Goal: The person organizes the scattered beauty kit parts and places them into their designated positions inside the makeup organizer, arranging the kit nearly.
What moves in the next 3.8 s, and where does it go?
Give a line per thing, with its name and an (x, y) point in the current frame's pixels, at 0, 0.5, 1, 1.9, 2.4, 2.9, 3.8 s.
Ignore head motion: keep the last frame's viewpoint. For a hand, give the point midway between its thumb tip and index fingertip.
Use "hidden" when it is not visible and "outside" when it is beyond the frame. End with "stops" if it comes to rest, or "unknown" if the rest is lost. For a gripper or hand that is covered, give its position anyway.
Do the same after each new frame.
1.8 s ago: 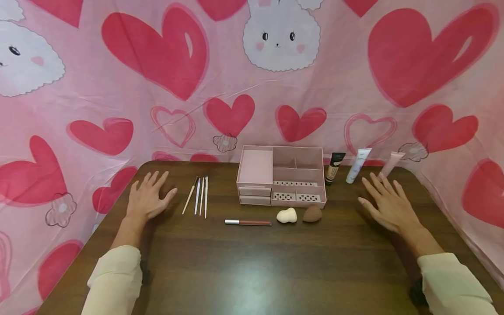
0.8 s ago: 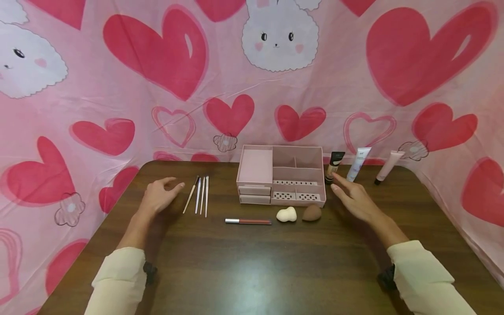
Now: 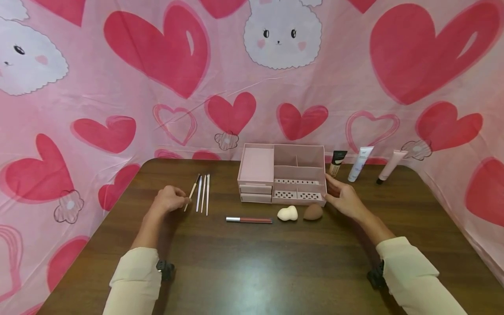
beige makeup brush with dark bristles: (192, 192) (192, 192) (192, 193) (190, 192) (192, 189) (199, 182) (218, 171)
left hand: (186, 201) (185, 207) (186, 208) (186, 207) (186, 206) (196, 199) (217, 186)

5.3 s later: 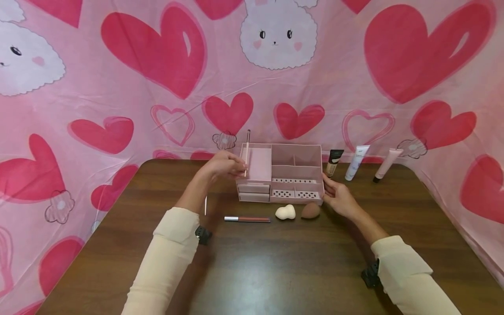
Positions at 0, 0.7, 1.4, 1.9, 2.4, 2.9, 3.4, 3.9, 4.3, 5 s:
beige makeup brush with dark bristles: (247, 153) (257, 156) (267, 160) (269, 163) stops
left hand: (246, 168) (256, 168) (268, 172) (270, 174) (269, 174) (271, 174) (268, 170) (260, 162) (240, 156) (203, 167)

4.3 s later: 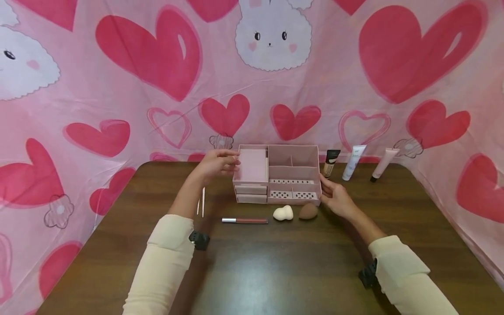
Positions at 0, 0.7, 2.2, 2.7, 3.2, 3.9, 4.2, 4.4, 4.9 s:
left hand: (237, 158) (200, 169) (193, 202) stops

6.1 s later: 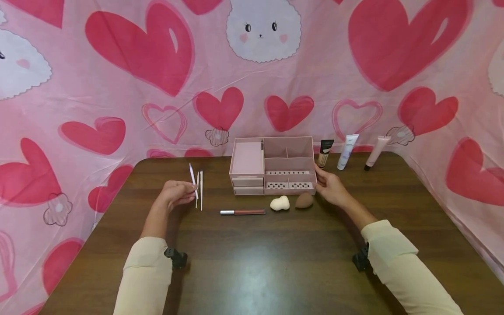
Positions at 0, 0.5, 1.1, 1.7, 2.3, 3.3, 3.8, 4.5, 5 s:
lavender makeup brush: (194, 181) (201, 176) (206, 172) (212, 168) (224, 160) (246, 154) (251, 156) (258, 156) (259, 158)
left hand: (196, 188) (203, 183) (208, 180) (213, 176) (225, 168) (248, 161) (253, 163) (260, 164) (260, 164)

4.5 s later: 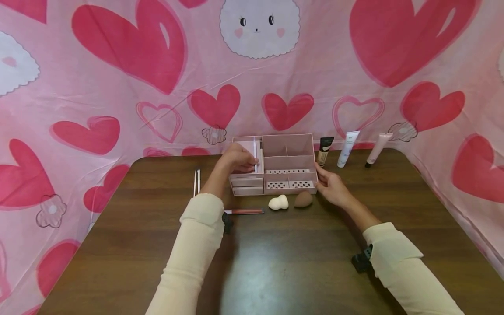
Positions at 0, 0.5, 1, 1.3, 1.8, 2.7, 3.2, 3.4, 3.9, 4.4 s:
left hand: (258, 163) (258, 163) (257, 161) (253, 158) (234, 150) (195, 160) (187, 178) (188, 186) (190, 195) (190, 195)

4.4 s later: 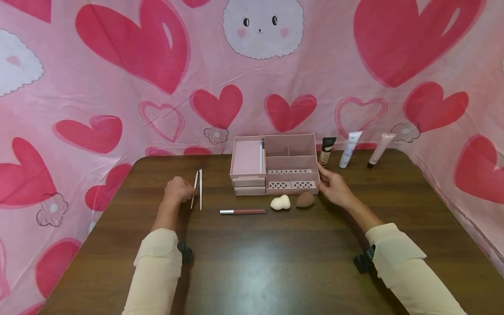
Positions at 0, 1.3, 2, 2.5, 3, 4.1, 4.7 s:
slim pale pink makeup brush: (194, 190) (194, 190) (202, 174) (212, 165) (225, 156) (243, 148) (253, 153)
left hand: (192, 195) (194, 195) (201, 179) (212, 168) (225, 160) (245, 150) (254, 157)

